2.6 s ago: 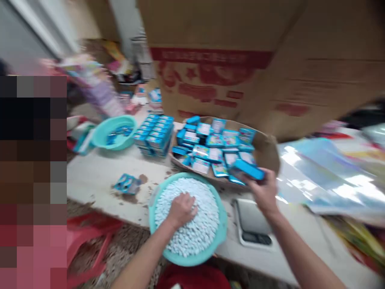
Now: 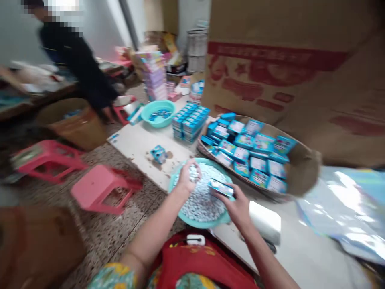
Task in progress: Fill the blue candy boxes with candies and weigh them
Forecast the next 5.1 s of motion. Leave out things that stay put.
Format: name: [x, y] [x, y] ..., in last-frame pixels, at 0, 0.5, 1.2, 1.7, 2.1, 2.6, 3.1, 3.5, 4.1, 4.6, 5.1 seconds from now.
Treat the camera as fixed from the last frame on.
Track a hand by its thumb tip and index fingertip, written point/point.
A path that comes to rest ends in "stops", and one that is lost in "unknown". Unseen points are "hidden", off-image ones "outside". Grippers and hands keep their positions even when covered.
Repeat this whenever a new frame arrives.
blue candy box: [221, 189] [226, 183] [226, 177] [223, 175] [237, 179] [243, 189] [225, 186] [224, 184] [225, 181] stops
left hand: [201, 158]/[199, 165] [222, 156]/[220, 162] [222, 152]/[220, 157] [221, 151]/[221, 154] [211, 154]/[212, 158] [221, 177]/[217, 176] unknown
right hand: [217, 192]/[224, 185] [224, 186]/[230, 179] [224, 181]/[229, 173] [220, 176]/[225, 169] [237, 180]/[243, 173] [243, 192]/[248, 186] [225, 189]/[228, 182] [221, 186]/[226, 178] [225, 183]/[230, 177] [227, 184]/[231, 176] [224, 184]/[229, 176]

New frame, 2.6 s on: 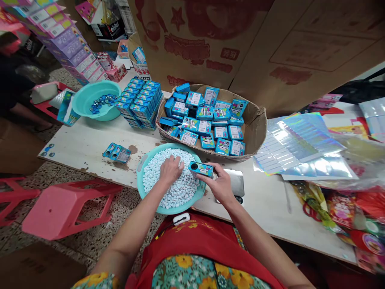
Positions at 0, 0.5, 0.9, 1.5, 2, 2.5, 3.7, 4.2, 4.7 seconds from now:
blue candy box: [202, 169] [184, 173] [183, 171] [182, 167] [184, 166] [183, 168] [238, 178] stops
blue candy box: [221, 114] [221, 114] [221, 114] [221, 114] [221, 114] [221, 114] [221, 114] [221, 114] [235, 119]
right hand: [199, 175]/[204, 166] [181, 179]/[184, 170] [177, 177]/[180, 168] [181, 173]/[185, 164] [182, 174]/[184, 164] [179, 174]/[182, 165] [242, 181]/[245, 176] unknown

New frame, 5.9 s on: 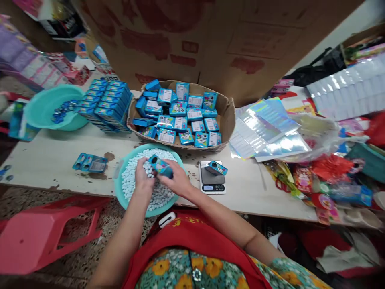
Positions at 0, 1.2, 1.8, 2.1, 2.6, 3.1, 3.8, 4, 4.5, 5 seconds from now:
blue candy box: [161, 166] [151, 171] [155, 167] [156, 170] [167, 159] [170, 162] [154, 169] stops
right hand: [157, 177]/[160, 161] [144, 181]/[142, 170] [150, 176]/[147, 166] [157, 178]/[152, 169] [162, 167]/[162, 156] [167, 169]/[168, 160] [153, 175]/[150, 165] [153, 174]/[150, 166] [156, 172]/[151, 163] [157, 172]/[150, 164]

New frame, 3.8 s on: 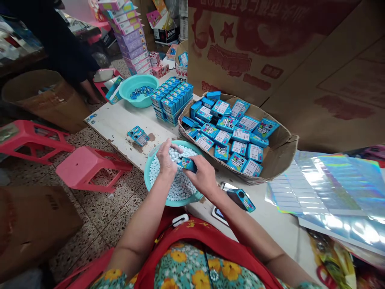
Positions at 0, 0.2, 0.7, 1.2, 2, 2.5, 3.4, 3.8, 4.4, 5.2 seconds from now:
blue candy box: [242, 200] [242, 200] [242, 200] [242, 200] [242, 200] [242, 200] [195, 168] [197, 168] [243, 196] [245, 197]
blue candy box: [186, 164] [187, 162] [188, 162] [189, 163] [286, 198] [279, 226] [278, 226] [278, 226] [278, 226] [281, 223]
left hand: [170, 140]/[173, 147] [173, 139]/[174, 146] [174, 135]/[177, 143] [180, 136]/[179, 145] [192, 159]/[186, 153] [184, 149]/[183, 152] [189, 141]/[188, 151] [193, 139]/[191, 149] [189, 159]/[186, 159] [192, 164]/[187, 158]
right hand: [186, 168]/[187, 159] [186, 168]/[186, 159] [190, 167]/[189, 158] [191, 168]/[189, 158] [284, 204]/[299, 201] [277, 224]/[302, 232] [193, 172]/[197, 164] [195, 172]/[200, 164] [243, 198]/[250, 193] [286, 218]/[288, 215]

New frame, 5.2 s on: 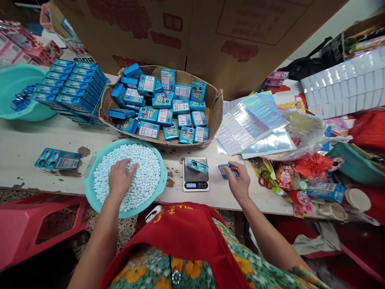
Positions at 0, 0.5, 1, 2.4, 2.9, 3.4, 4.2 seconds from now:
blue candy box: [197, 167] [197, 167] [199, 166] hidden [80, 155] stops
blue candy box: [228, 171] [230, 172] [230, 171] [225, 171] [199, 165] [197, 166] [136, 169]
left hand: [136, 165]/[131, 160] [140, 160]/[138, 155] [168, 161]/[168, 157] unknown
right hand: [227, 168]/[229, 163] [233, 172]/[236, 166] [196, 171]/[201, 162] [221, 169]/[244, 162] [200, 170]/[203, 162] [219, 167]/[218, 161] [129, 178]/[132, 164]

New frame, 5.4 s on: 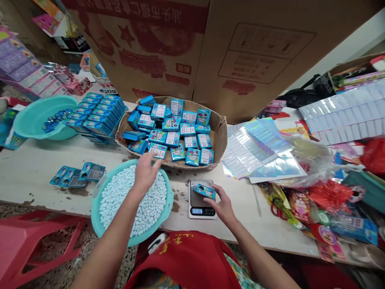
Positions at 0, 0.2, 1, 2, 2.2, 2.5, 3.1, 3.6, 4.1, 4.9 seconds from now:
blue candy box: [173, 139] [173, 138] [172, 157] [169, 194] [151, 195] [140, 196] [143, 188] [140, 192] [143, 193] [143, 190]
left hand: [160, 160]/[159, 154] [179, 147]/[173, 139] [171, 166]/[167, 154] [139, 182]/[137, 184] [120, 178]/[124, 184] [102, 175]/[109, 182] [109, 169]/[115, 175] [101, 171]/[110, 174] [112, 168]/[119, 169] [109, 175]/[112, 180]
right hand: [207, 197]/[211, 185] [222, 195]/[227, 183] [194, 185]/[206, 164] [156, 202]/[165, 189] [135, 206]/[142, 193] [122, 206]/[125, 194] [130, 196]/[133, 184] [126, 200]/[130, 188] [130, 201]/[135, 188] [133, 198]/[136, 188]

